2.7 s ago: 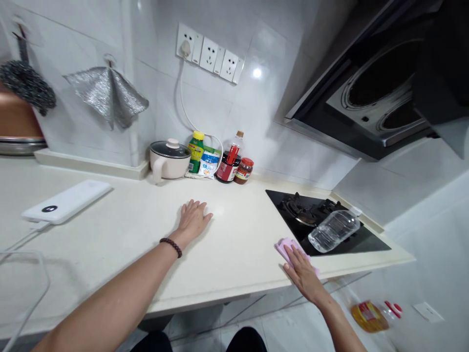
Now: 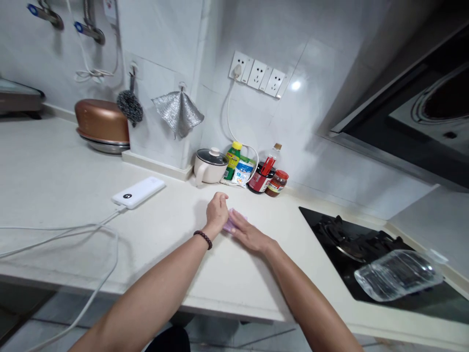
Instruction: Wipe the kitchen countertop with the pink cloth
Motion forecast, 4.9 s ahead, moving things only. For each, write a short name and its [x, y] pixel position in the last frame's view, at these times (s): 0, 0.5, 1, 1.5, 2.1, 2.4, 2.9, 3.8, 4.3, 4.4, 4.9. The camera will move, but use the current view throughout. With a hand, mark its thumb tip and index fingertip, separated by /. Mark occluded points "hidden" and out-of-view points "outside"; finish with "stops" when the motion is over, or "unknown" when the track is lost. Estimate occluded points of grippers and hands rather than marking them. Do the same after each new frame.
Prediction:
pink cloth: [230, 224] [225, 211] [248, 225] [201, 192] [227, 215] [227, 223] [177, 222] [107, 261] [239, 273] [222, 241] [201, 221]
left hand: [222, 196]/[228, 197] [239, 221]/[232, 212] [256, 233]/[252, 230] [216, 198]/[204, 188] [249, 240]/[234, 214] [249, 247]/[235, 220] [204, 248]/[189, 218] [146, 293]/[138, 251] [260, 329]/[257, 278] [242, 277]/[238, 242] [227, 254]/[216, 220]
right hand: [232, 231]/[228, 213] [268, 214]/[263, 212] [264, 216]/[258, 216] [263, 217]/[256, 217] [265, 216]/[257, 216] [266, 216]/[257, 217] [263, 216]/[255, 217] stops

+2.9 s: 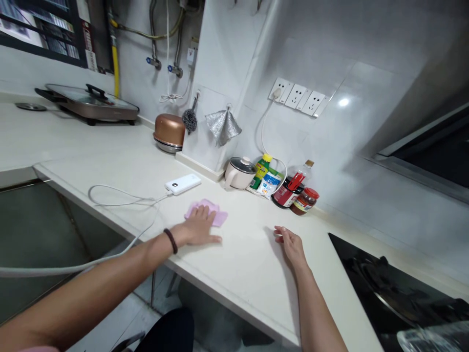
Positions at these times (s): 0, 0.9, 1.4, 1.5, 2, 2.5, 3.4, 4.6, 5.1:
pink cloth: [206, 213] [157, 226] [250, 271] [239, 238] [224, 218] [246, 213] [254, 245] hidden [288, 252]
left hand: [223, 240]/[215, 213] [176, 259]/[175, 227] [261, 325]/[267, 283] [252, 276]/[254, 245] [242, 252]/[237, 221] [264, 238]/[258, 217] [251, 205]/[245, 214] [254, 210]/[251, 219] [252, 208]/[248, 216]
right hand: [283, 228]/[275, 228] [282, 228]/[274, 228] [282, 229]/[275, 228] [282, 229]/[275, 228] [281, 228]/[272, 228] [283, 228]/[275, 228] [253, 245]/[253, 240] unknown

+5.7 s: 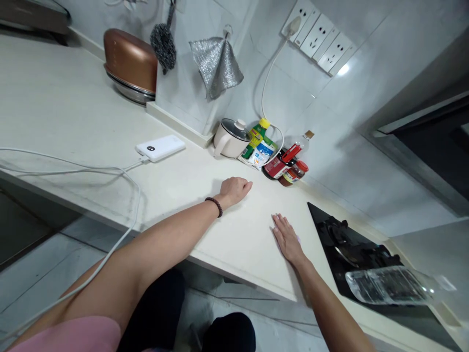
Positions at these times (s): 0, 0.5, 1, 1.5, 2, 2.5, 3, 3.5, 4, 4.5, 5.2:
pink cloth: hidden hidden [278, 209] [304, 263] [306, 230] [305, 213] [311, 236] [303, 275] [292, 219] [289, 204] [272, 254]
left hand: [251, 184]/[245, 192] [257, 192]/[250, 200] [251, 187]/[244, 196] [251, 190]/[245, 199] [259, 198]/[249, 208] [258, 199]/[247, 207] [253, 195]/[243, 204] [257, 197]/[248, 206] [262, 202]/[252, 211] [256, 197]/[248, 206] [257, 196]/[250, 204]
right hand: [275, 230]/[273, 218] [273, 192]/[274, 187] [277, 207]/[278, 200] [301, 268]/[303, 249] [304, 232]/[304, 223] [301, 212]/[302, 207] [308, 235]/[307, 226] [302, 280]/[301, 257] [290, 222]/[289, 211] [287, 204]/[289, 199] [269, 268]/[264, 244]

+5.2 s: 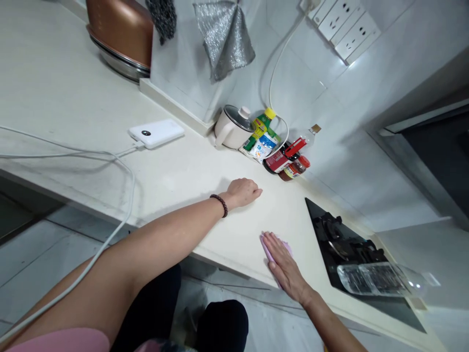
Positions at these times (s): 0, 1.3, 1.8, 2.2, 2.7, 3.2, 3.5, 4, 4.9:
pink cloth: [273, 248] [276, 196] [306, 219] [304, 223] [301, 229] [273, 224] [236, 218] [311, 263] [297, 221]
left hand: [260, 189]/[252, 197] [251, 178]/[242, 187] [260, 180]/[251, 189] [257, 175]/[249, 181] [256, 174]/[244, 185] [264, 176]/[253, 185] [257, 173]/[246, 182] [255, 176]/[243, 185] [257, 181]/[244, 189]
right hand: [269, 262]/[264, 238] [275, 200]/[275, 192] [296, 205]/[295, 203] unknown

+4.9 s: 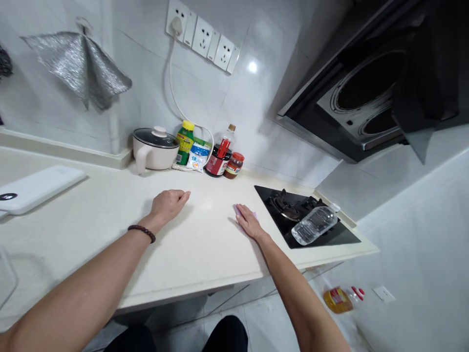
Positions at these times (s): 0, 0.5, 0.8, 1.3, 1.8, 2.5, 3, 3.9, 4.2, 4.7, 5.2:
pink cloth: [243, 212] [245, 222] [245, 222] [245, 222] [245, 222] [245, 222] [231, 213] [242, 198] [203, 180] [175, 178] [247, 190]
clear plastic water bottle: [315, 225] [315, 224] [309, 219] [244, 204] [255, 200] [305, 217] stops
left hand: [189, 194]/[180, 207] [187, 193]/[180, 206] [186, 192]/[180, 206] [183, 190]/[180, 203] [184, 191]/[179, 204] [184, 191]/[179, 205] [183, 190]/[180, 203] [197, 198]/[194, 209] [199, 200]/[197, 211] [191, 197]/[188, 209] [194, 199]/[188, 213]
right hand: [238, 216]/[238, 206] [313, 231]/[333, 233] [300, 217]/[313, 217] [248, 215]/[253, 198] [254, 212]/[264, 196] [301, 220]/[313, 221] [234, 211]/[232, 204] [241, 197]/[241, 194] [205, 184]/[204, 180] [179, 183]/[176, 177] [245, 191]/[244, 188]

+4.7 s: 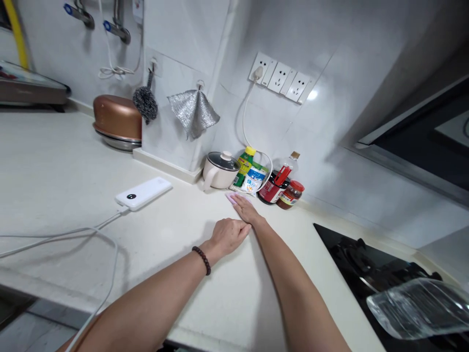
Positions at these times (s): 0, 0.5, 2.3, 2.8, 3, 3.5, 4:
pink cloth: [233, 199] [307, 228] [288, 230] [314, 253] [263, 232] [224, 239] [352, 305]
left hand: [250, 226]/[243, 238] [252, 229]/[244, 242] [255, 220]/[240, 233] [259, 219]/[244, 232] [257, 216]/[243, 230] [239, 201]/[230, 216] [246, 209]/[234, 223]
right hand: [234, 204]/[231, 197] [303, 228]/[301, 224] [279, 235]/[280, 225] [299, 251]/[303, 243] [247, 240]/[253, 225] [199, 261]/[202, 232] [345, 318]/[342, 293]

